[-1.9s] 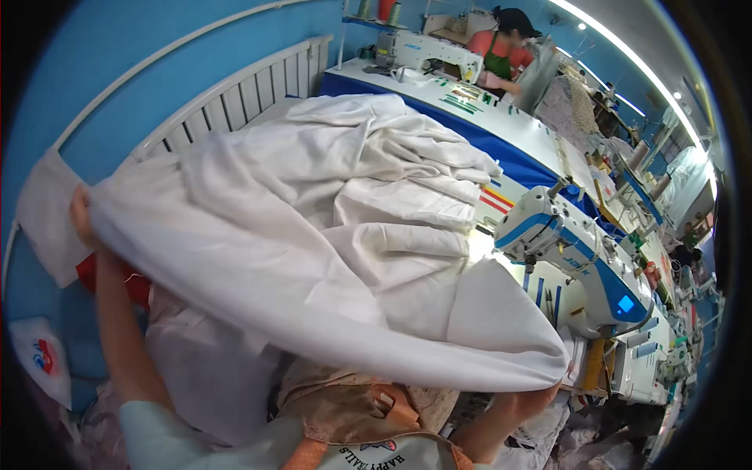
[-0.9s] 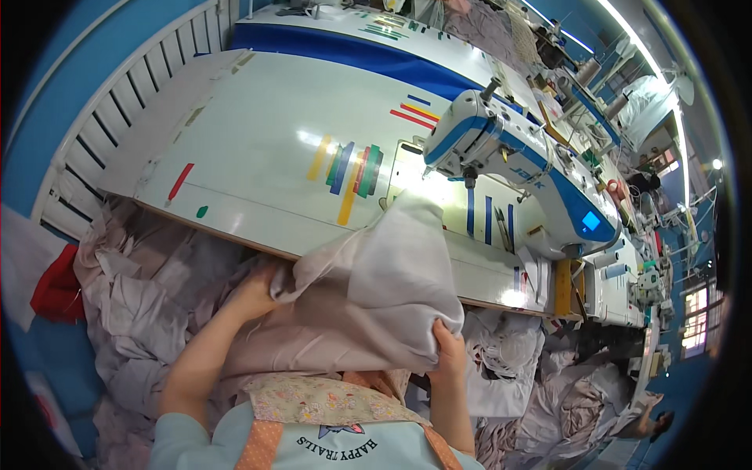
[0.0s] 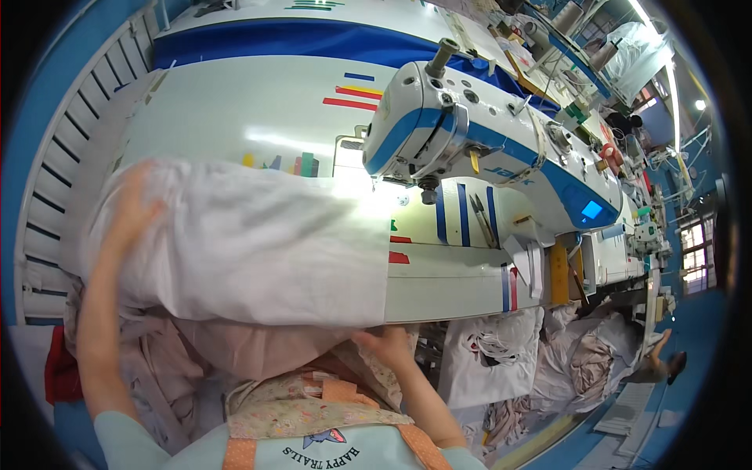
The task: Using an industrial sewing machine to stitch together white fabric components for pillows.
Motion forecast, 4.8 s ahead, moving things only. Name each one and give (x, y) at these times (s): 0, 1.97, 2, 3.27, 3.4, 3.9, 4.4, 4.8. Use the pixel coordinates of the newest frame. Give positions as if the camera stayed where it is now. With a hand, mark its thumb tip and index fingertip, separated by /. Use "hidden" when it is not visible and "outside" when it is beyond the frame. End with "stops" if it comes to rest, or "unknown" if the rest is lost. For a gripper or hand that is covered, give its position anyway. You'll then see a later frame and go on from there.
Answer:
large white fabric cover: (241, 258) (226, 309) (223, 310) (171, 204) (207, 218) (228, 228) (236, 233) (256, 249)
left hand: (146, 187)/(138, 164) (149, 375)/(146, 366) (129, 367)/(126, 359) unknown
right hand: (355, 335)/(362, 320) (322, 80)/(309, 64) (311, 90)/(298, 74) (303, 113)/(324, 57) (353, 237)/(363, 182) (356, 330)/(357, 329) (340, 376)/(338, 369) (357, 368)/(354, 358)

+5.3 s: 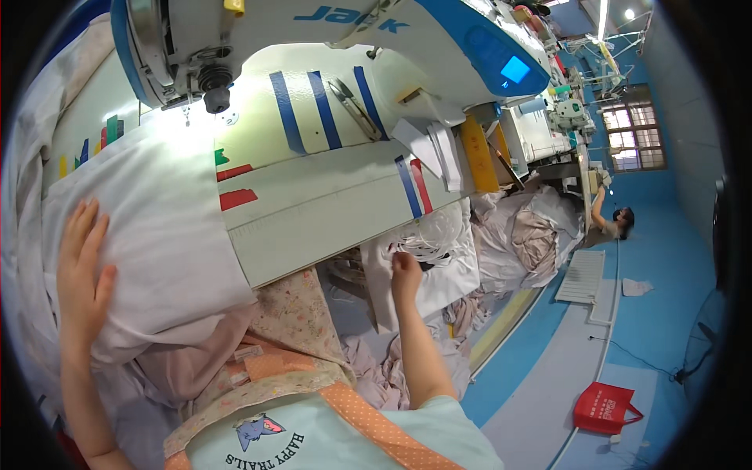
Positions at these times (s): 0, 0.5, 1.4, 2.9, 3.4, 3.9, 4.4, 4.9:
large white fabric cover: (135, 241) (90, 229) (90, 229) (90, 229) (90, 229) (90, 229) (90, 229) (82, 231)
left hand: (104, 263)/(100, 215) (97, 271)/(97, 226) (158, 199)/(157, 203) (161, 153)/(142, 159) (153, 154)/(134, 161) (155, 156)/(135, 162) (154, 158)/(135, 153) (172, 175)/(183, 149)
right hand: (390, 261)/(392, 258) (430, 244)/(430, 244) (276, 161)/(285, 175) (277, 130)/(284, 118) (228, 180)/(246, 162) (235, 177)/(262, 143) (236, 175)/(263, 146) (235, 176)/(250, 142)

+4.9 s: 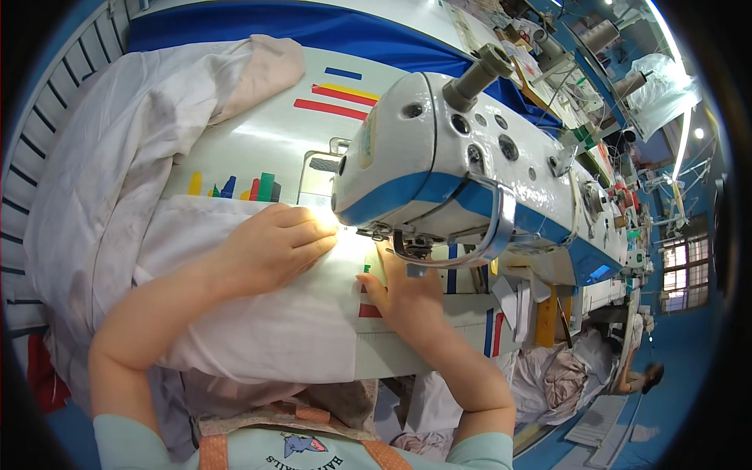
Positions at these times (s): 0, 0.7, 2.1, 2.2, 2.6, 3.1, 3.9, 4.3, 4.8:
large white fabric cover: (182, 235) (186, 236) (200, 283) (205, 270) (193, 285) (186, 277) (207, 240) (217, 232) (223, 244)
thin white fabric tie: hidden hidden (277, 225) (277, 225) (277, 225) (277, 225) (295, 174) (296, 142) hidden
left hand: (312, 258)/(330, 243) (311, 247)/(330, 235) (193, 326)/(195, 311) (218, 367)/(224, 361) (292, 440)/(288, 432) (217, 376)/(205, 346) (171, 228)/(160, 230) (187, 173)/(176, 176) (208, 115)/(200, 111)
right hand: (362, 279)/(383, 256) (373, 244)/(389, 225) (342, 413)/(346, 381) (340, 414)/(338, 386) (335, 422)/(324, 416) (336, 438)/(335, 438) (338, 407)/(326, 403) (345, 365)/(335, 357) (353, 306)/(342, 295)

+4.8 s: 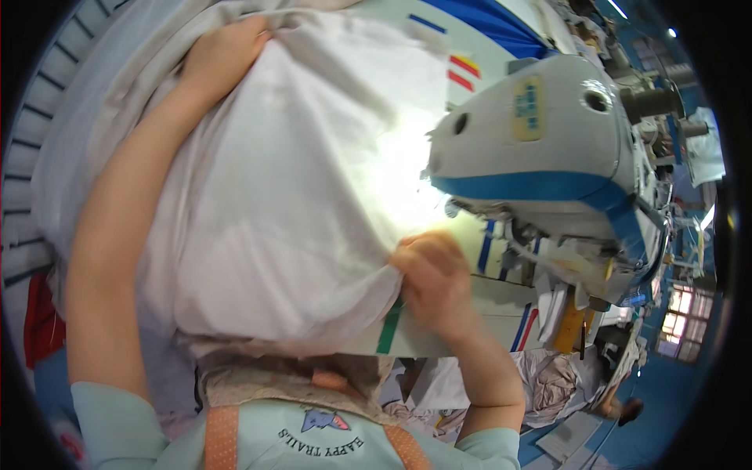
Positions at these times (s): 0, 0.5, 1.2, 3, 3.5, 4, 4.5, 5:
large white fabric cover: (259, 182) (173, 241) (150, 258) (153, 364) (216, 199) (246, 169) (248, 178) (259, 174)
thin white fabric tie: hidden hidden hidden hidden hidden (377, 38) (382, 37) (386, 17)
left hand: (265, 39)/(255, 34) (218, 362)/(209, 351) (210, 328)/(206, 319) (305, 459)/(318, 449) (211, 321)/(200, 291) (211, 176)/(195, 175) (215, 208)/(211, 202) (233, 95)/(232, 95)
right hand: (405, 275)/(398, 262) (348, 326)/(333, 313) (310, 338)/(305, 332) outside (338, 374)/(331, 370) (341, 355)/(336, 347) (349, 361)/(341, 352) (358, 368)/(350, 366)

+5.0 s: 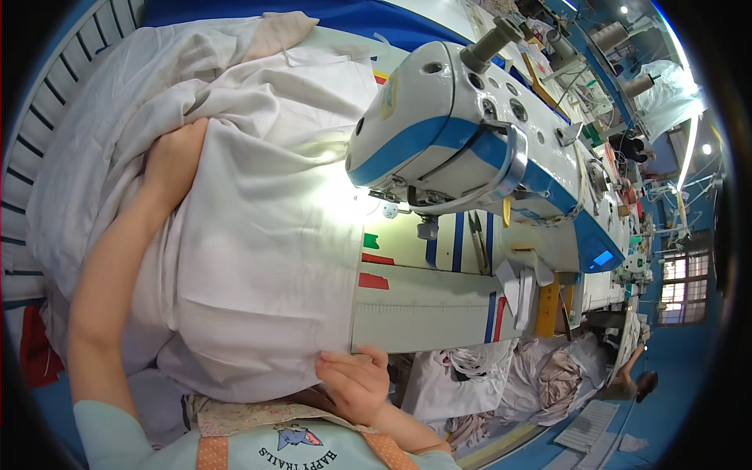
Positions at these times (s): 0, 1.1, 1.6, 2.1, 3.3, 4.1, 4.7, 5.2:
large white fabric cover: (223, 200) (216, 227) (137, 287) (113, 282) (103, 429) (192, 211) (213, 186) (224, 182)
thin white fabric tie: (309, 56) hidden hidden hidden hidden (307, 12) stops
left hand: (200, 136)/(200, 136) (221, 75)/(222, 66) (208, 383)/(194, 371) (165, 361)/(167, 356) unknown
right hand: (329, 372)/(319, 369) (357, 272)/(339, 264) (242, 313)/(217, 304) (186, 340)/(186, 334) (313, 462)/(301, 467) (313, 400)/(308, 393) (315, 377)/(310, 370) (319, 380)/(313, 369)

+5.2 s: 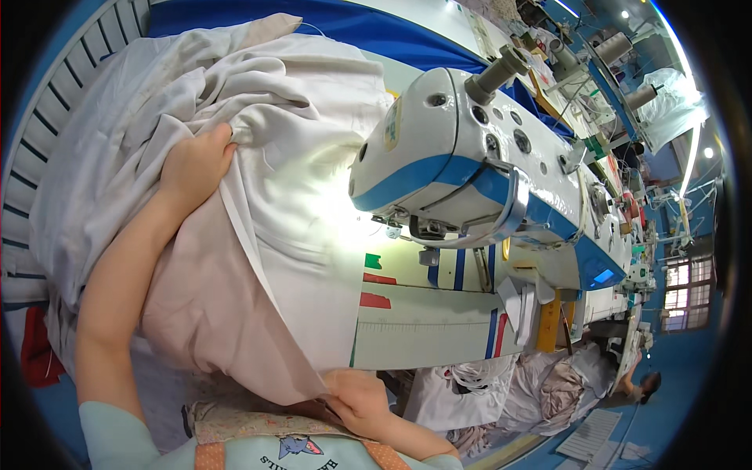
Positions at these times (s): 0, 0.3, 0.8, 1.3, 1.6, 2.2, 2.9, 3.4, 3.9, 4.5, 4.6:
large white fabric cover: (229, 200) (237, 186) (163, 199) (55, 350) (69, 361) (75, 352) (145, 361) (185, 281) (203, 211) (220, 199) (221, 196)
left hand: (231, 147)/(220, 144) (248, 117)/(235, 112) (93, 229)/(88, 219) (103, 414)/(94, 405) (124, 365)/(112, 358) (112, 356)/(106, 348) (149, 303)/(150, 275) (134, 230)/(135, 224) (159, 228)/(152, 225) (172, 169)/(169, 171) (176, 160)/(173, 162)
right hand: (321, 395)/(316, 384) (331, 362)/(328, 353) (348, 290)/(347, 290) (131, 409)/(109, 400) (107, 445)/(68, 419) (142, 440)/(66, 316) outside (335, 446)/(329, 439) (325, 399)/(323, 393) (327, 386)/(320, 377) (328, 387)/(320, 377)

